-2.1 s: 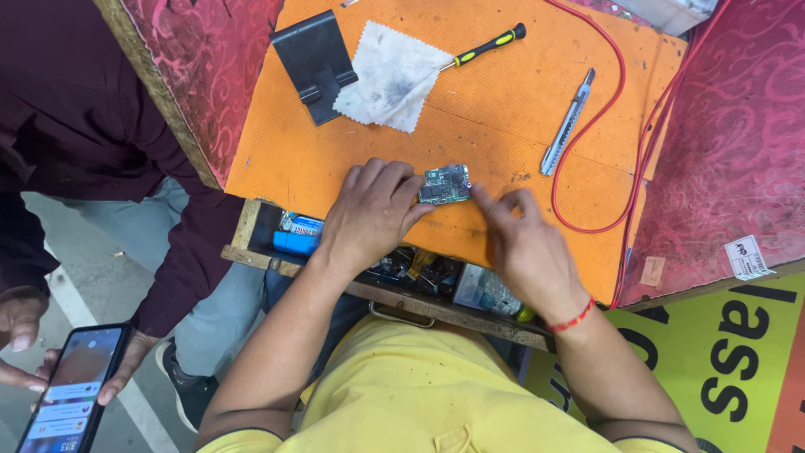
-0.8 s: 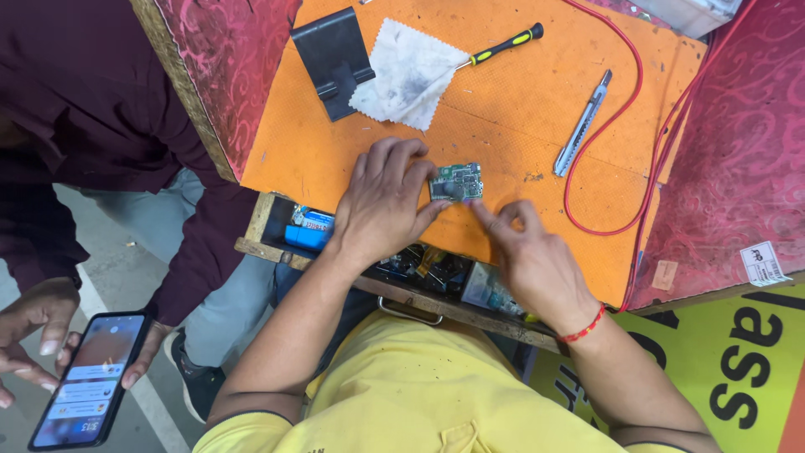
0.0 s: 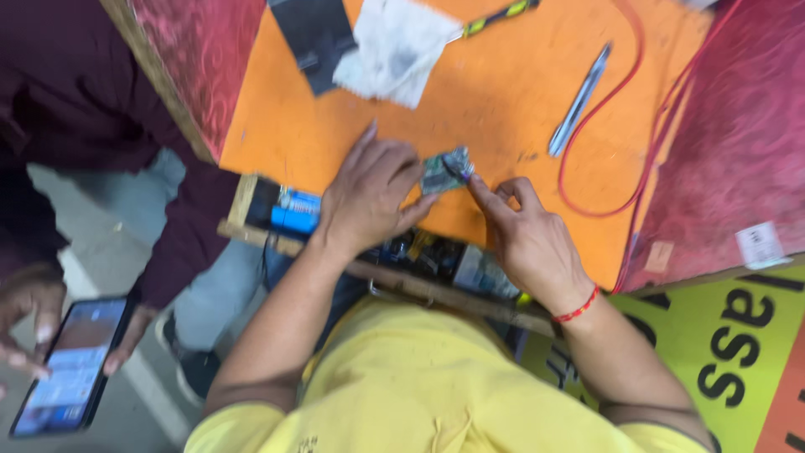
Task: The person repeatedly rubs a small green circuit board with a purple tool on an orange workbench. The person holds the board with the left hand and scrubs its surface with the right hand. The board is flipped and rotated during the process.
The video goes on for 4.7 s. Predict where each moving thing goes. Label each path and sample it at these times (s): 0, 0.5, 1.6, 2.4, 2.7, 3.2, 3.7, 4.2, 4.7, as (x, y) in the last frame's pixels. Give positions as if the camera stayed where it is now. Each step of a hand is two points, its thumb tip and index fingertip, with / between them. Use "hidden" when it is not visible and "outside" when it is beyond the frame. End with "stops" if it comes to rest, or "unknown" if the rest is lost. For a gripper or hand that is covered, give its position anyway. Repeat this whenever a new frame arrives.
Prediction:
small purple scrubbing brush: (462, 172) (445, 189) (443, 189) (463, 166) (443, 185) (470, 163) (473, 166) (442, 187) (443, 179)
left hand: (432, 197)/(419, 169) (433, 196)/(423, 163) (429, 198)/(416, 173) (427, 197)/(415, 165) (430, 196)/(417, 166) (430, 198)/(420, 167) (425, 213)/(416, 182) (433, 194)/(423, 161) (426, 194)/(413, 166)
right hand: (496, 221)/(473, 177) (495, 233)/(451, 180) (480, 234)/(449, 191) (493, 216)/(475, 173) (485, 231)/(454, 184) (502, 213)/(486, 169) (501, 218)/(485, 176) (484, 230)/(451, 186) (478, 219)/(449, 176)

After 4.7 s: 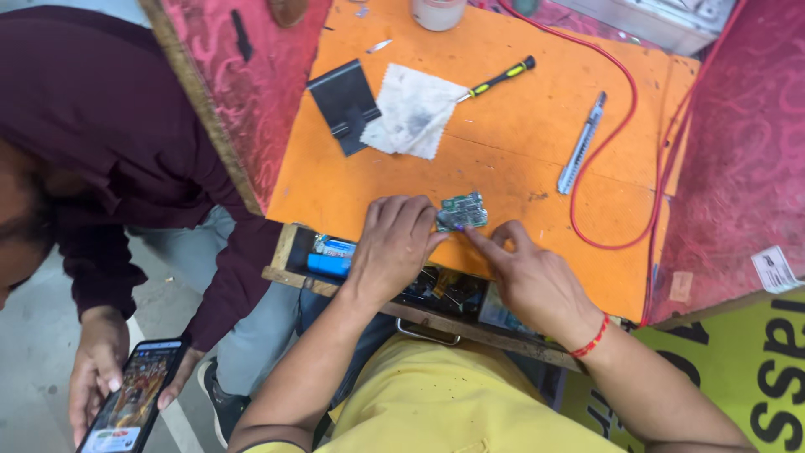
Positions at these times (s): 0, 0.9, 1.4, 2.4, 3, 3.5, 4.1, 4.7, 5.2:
small purple scrubbing brush: (460, 225) (457, 230) (473, 200) (470, 223) (463, 230) (475, 221) (481, 222) (481, 217) (480, 197)
right hand: (494, 261)/(466, 222) (509, 275)/(468, 229) (507, 249)/(485, 209) (512, 266)/(477, 224) (515, 271)/(476, 227) (506, 261)/(483, 222) (506, 262)/(483, 223) (509, 261)/(482, 218) (514, 245)/(489, 205)

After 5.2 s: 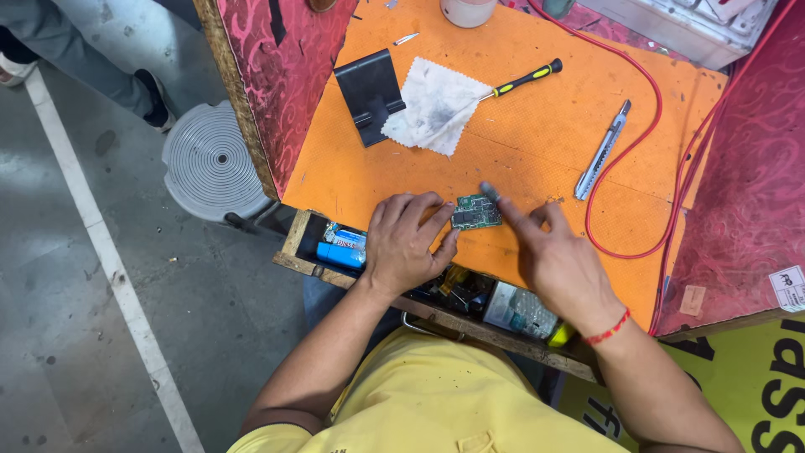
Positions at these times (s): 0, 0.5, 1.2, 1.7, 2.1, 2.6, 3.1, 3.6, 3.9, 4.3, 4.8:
small purple scrubbing brush: (494, 196) (487, 214) (472, 220) (498, 203) (476, 225) (498, 217) (494, 225) (503, 209) (484, 232) (498, 220) (479, 229)
right hand: (526, 247)/(503, 205) (518, 261)/(491, 215) (504, 258)/(479, 217) (529, 260)/(510, 215) (519, 268)/(488, 228) (514, 261)/(501, 228) (517, 264)/(495, 232) (530, 267)/(502, 226) (533, 269)/(504, 228) (531, 266)/(499, 221) (526, 269)/(496, 224)

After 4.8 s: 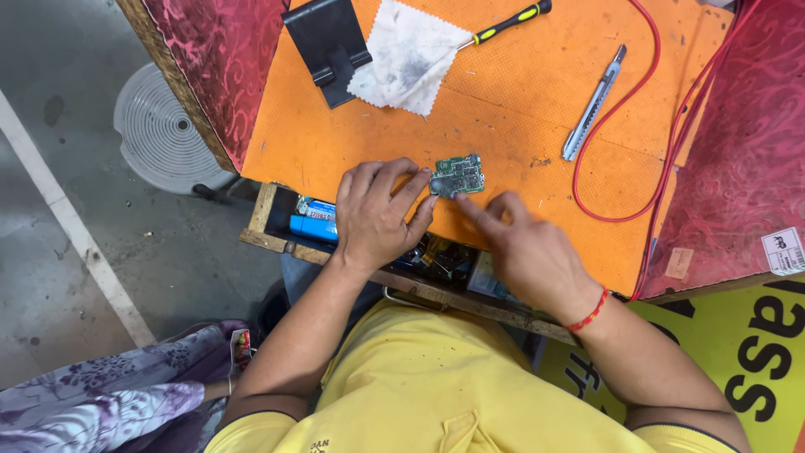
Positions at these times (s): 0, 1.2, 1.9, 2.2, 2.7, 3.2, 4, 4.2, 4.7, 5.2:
small purple scrubbing brush: (452, 193) (460, 189) (479, 164) (466, 188) (475, 191) (481, 174) (476, 181) (483, 171) (482, 176) (482, 164)
left hand: (430, 198)/(425, 173) (441, 207)/(432, 176) (442, 204)/(432, 175) (444, 204)/(433, 173) (447, 207)/(439, 175) (444, 202)/(434, 173) stops
right hand: (502, 234)/(469, 186) (499, 231)/(470, 183) (505, 222)/(483, 177) (496, 233)/(475, 181) (497, 228)/(480, 187) (503, 226)/(480, 175) (506, 222)/(479, 177) (505, 228)/(478, 173) (507, 224)/(483, 185) (506, 214)/(492, 176)

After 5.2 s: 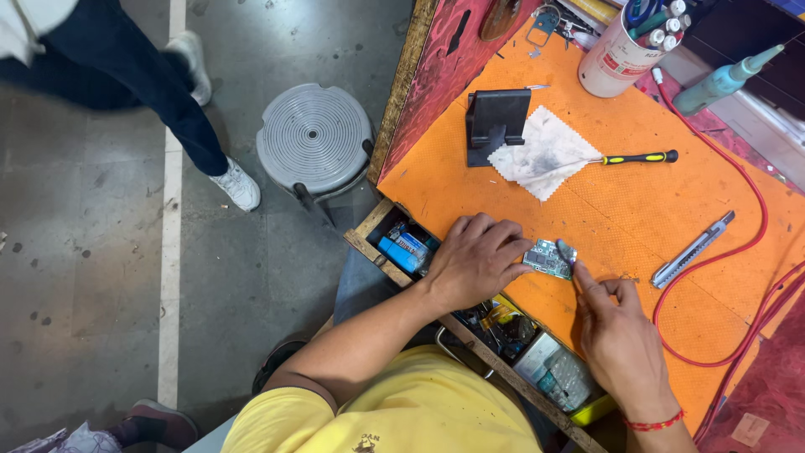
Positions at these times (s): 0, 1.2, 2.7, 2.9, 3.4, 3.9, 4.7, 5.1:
small purple scrubbing brush: (570, 257) (559, 258) (553, 261) (546, 264) (543, 268) (550, 261) (570, 256) (552, 268)
left hand: (527, 275)/(528, 245) (525, 274)/(531, 237) (202, 161)/(119, 85) (545, 274)/(545, 234) (528, 266)/(533, 239) stops
right hand: (578, 308)/(575, 270) (572, 305)/(568, 271) (563, 307)/(560, 272) (558, 309)/(552, 273) (572, 316)/(562, 267) (570, 308)/(561, 261) (580, 318)/(569, 271) (578, 311)/(569, 263)

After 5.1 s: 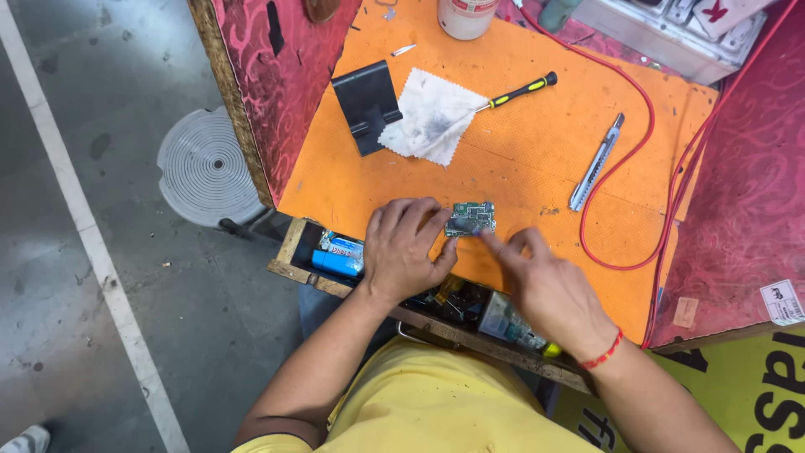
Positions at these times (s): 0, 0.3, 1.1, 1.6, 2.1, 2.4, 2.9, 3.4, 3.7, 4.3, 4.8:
small purple scrubbing brush: (478, 230) (496, 203) (489, 218) (490, 224) (497, 192) (487, 217) (471, 239) (465, 233) (476, 225) (465, 233) (468, 236)
left hand: (452, 241)/(446, 212) (459, 243)/(444, 217) (459, 248)/(446, 221) (461, 251)/(445, 227) (455, 222)/(447, 204) (457, 238)/(446, 215) stops
right hand: (515, 263)/(491, 221) (518, 267)/(497, 221) (518, 262)/(495, 219) (515, 272)/(495, 231) (523, 250)/(502, 206) (512, 260)/(490, 221) (510, 265)/(482, 220) (515, 267)/(477, 224) (514, 265)/(487, 222) (509, 267)/(476, 224) (520, 278)/(483, 230)

